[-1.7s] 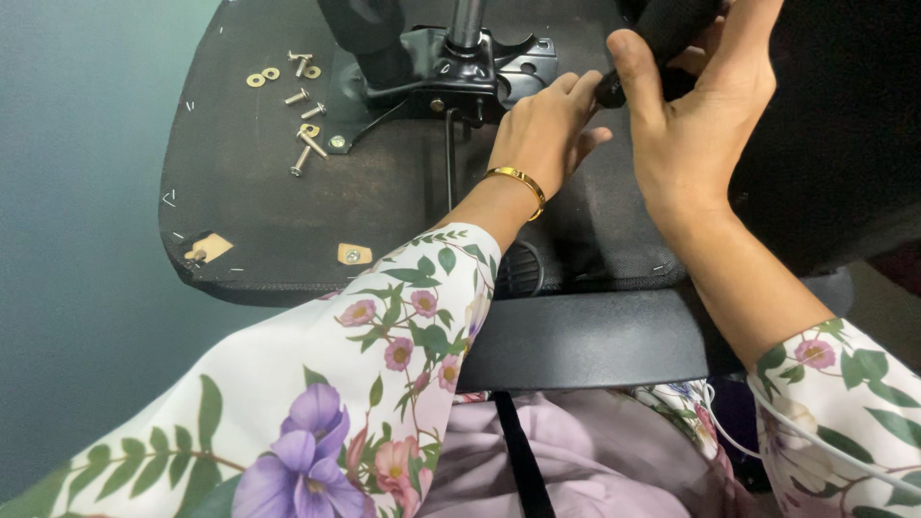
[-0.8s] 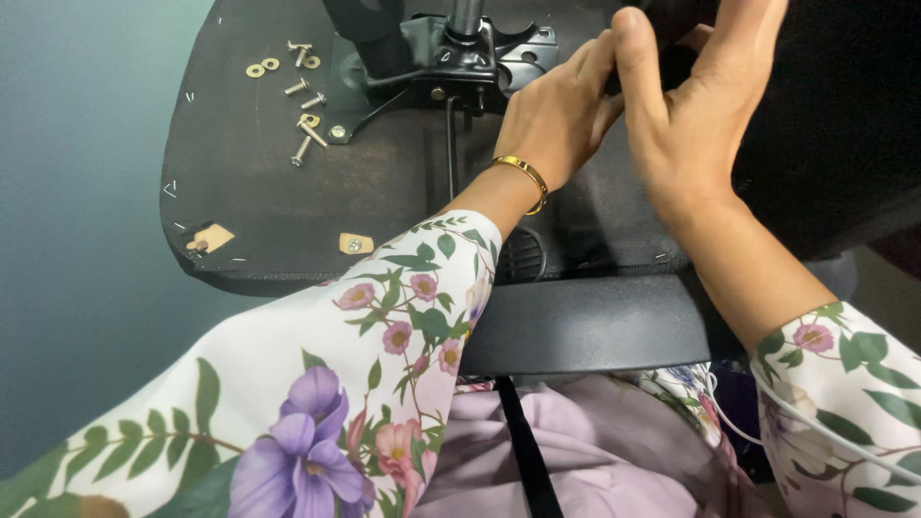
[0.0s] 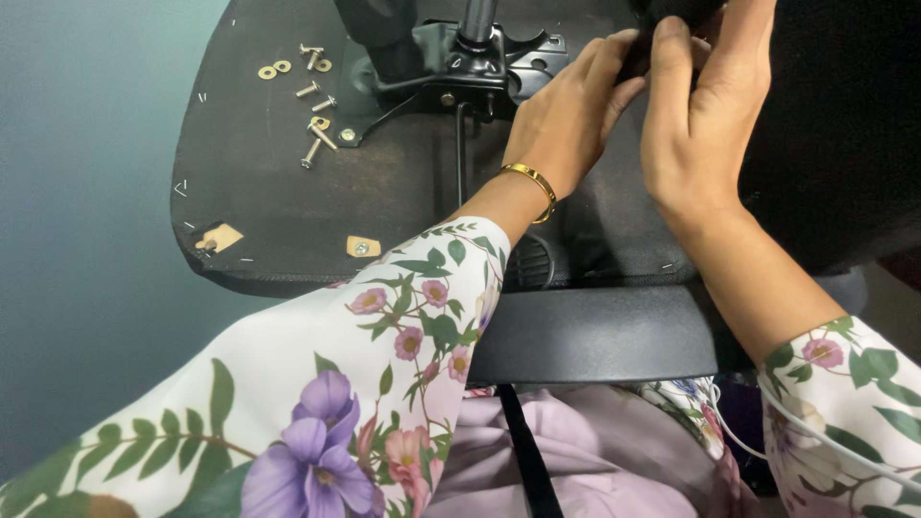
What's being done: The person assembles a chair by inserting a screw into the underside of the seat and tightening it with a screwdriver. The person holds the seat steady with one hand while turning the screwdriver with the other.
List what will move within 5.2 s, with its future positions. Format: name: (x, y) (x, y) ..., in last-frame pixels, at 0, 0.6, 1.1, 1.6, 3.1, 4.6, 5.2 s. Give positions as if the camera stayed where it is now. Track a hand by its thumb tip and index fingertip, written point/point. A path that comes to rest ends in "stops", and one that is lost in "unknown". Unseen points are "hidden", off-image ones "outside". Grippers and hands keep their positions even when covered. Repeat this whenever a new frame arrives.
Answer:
black-handled screwdriver: (651, 26) (685, 26) (662, 38) (656, 54) (679, 7) (671, 28) (609, 39)
left hand: (643, 78)/(626, 28) (653, 88)/(631, 35) (627, 73)/(639, 36) (618, 87)/(606, 45) (645, 71)/(645, 19) (678, 61)/(647, 44) (650, 55)/(597, 73)
right hand: (673, 42)/outside (668, 36)/outside (692, 33)/outside (679, 39)/outside (668, 38)/outside outside outside

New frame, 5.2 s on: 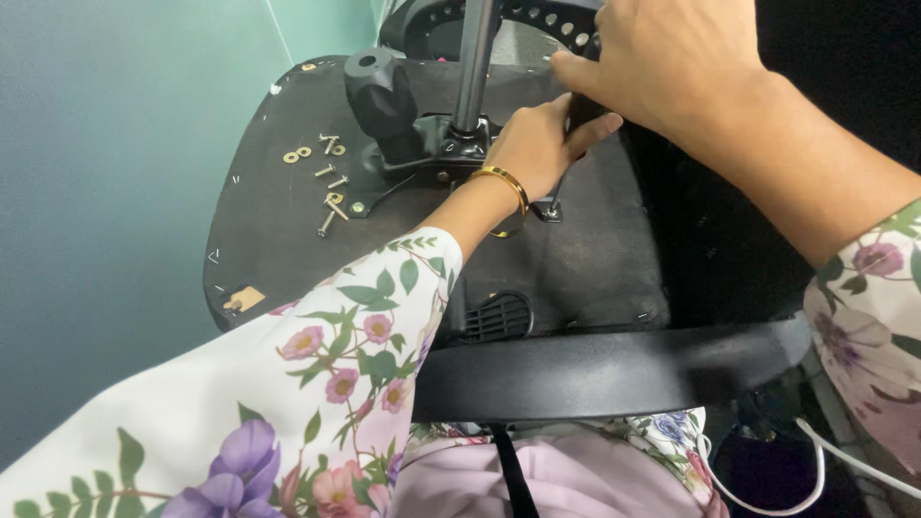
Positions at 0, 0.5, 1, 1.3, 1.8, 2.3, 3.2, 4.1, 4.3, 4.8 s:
black-handled screwdriver: (587, 107) (587, 113) (607, 86) (613, 92) (612, 89) (606, 100) (589, 95) (594, 87) (587, 76) (591, 73)
left hand: (625, 121)/(580, 133) (622, 134)/(577, 121) (630, 110)/(590, 107) (650, 114)/(602, 90) (648, 112)/(600, 99) (638, 101)/(594, 67) (620, 103)/(585, 101) (634, 96)/(622, 88) (625, 94)/(615, 102) (626, 90)/(618, 100)
right hand: (565, 62)/(633, 55) (571, 92)/(627, 48) (618, 76)/(639, 49) (636, 79)/(621, 58) (628, 75)/(646, 62) (597, 82)/(634, 59) (573, 68)/(642, 42) (580, 69)/(651, 49) (571, 69)/(627, 44) (557, 75)/(622, 47)

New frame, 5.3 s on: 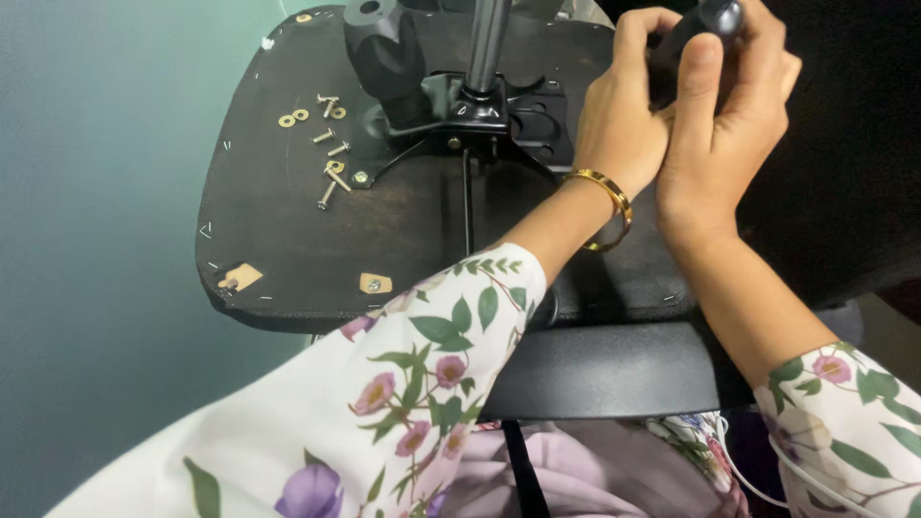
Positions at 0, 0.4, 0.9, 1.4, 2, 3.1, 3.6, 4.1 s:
black-handled screwdriver: (673, 60) (683, 59) (642, 58) (632, 63) (658, 54) (657, 45) (665, 54) (661, 62)
left hand: (712, 78)/(672, 28) (716, 83)/(683, 33) (692, 83)/(683, 44) (680, 59)/(629, 36) (692, 68)/(681, 61) (706, 62)/(686, 63) (697, 79)/(656, 61) (702, 82)/(678, 42)
right hand: (693, 52)/(720, 9) (677, 60)/(743, 19) (698, 60)/(699, 23) (665, 50)/(682, 25) (690, 63)/(753, 4) (686, 79)/(754, 13) (643, 74)/(714, 30) (687, 58)/(730, 14)

